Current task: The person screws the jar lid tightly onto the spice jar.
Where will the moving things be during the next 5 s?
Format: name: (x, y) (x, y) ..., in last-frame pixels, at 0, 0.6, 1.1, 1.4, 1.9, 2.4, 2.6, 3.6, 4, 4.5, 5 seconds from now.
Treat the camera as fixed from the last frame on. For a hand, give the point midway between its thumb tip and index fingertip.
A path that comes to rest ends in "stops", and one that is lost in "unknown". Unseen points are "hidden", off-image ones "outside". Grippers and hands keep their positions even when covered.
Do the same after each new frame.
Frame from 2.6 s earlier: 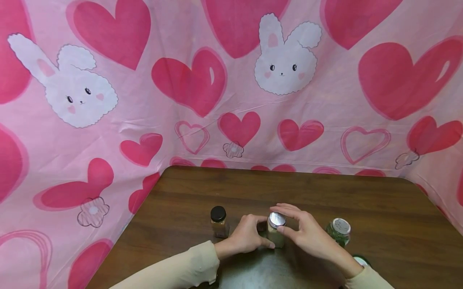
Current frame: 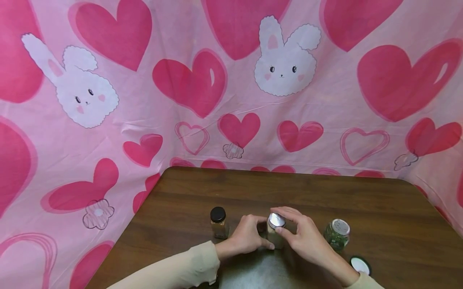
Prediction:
left hand: (277, 241) (277, 241) (277, 241) (277, 241) (277, 235) (279, 224) (283, 224) (316, 235) (324, 245) (328, 253) (330, 254)
right hand: (272, 222) (272, 221) (274, 224) (277, 227) (284, 231) (291, 234) (294, 235) (315, 234) (323, 237) (331, 237) (345, 237)

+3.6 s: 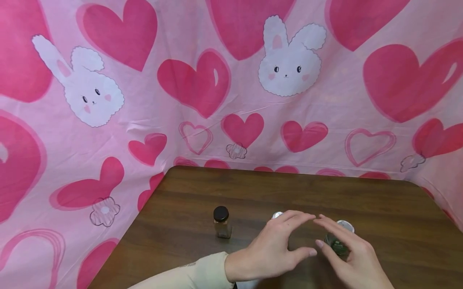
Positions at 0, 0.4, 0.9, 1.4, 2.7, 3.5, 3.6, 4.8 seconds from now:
left hand: (319, 236) (327, 247) (331, 254) (333, 255) (339, 252) (339, 246) stops
right hand: (318, 236) (326, 238) (334, 239) (348, 239) (358, 248) (363, 256) (363, 258) (368, 267)

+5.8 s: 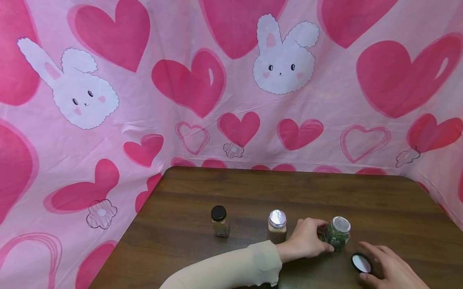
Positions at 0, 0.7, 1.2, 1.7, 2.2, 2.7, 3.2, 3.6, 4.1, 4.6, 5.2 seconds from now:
dark green lid with white liner: (362, 263) (362, 263) (362, 263) (362, 263) (361, 264) (362, 265) (362, 264) (361, 264) (361, 261) (363, 257) (364, 252)
right hand: (363, 265) (366, 267) (364, 267) (363, 269) (363, 270) (363, 270) (360, 269) (359, 269) (360, 266) (362, 261) (363, 255)

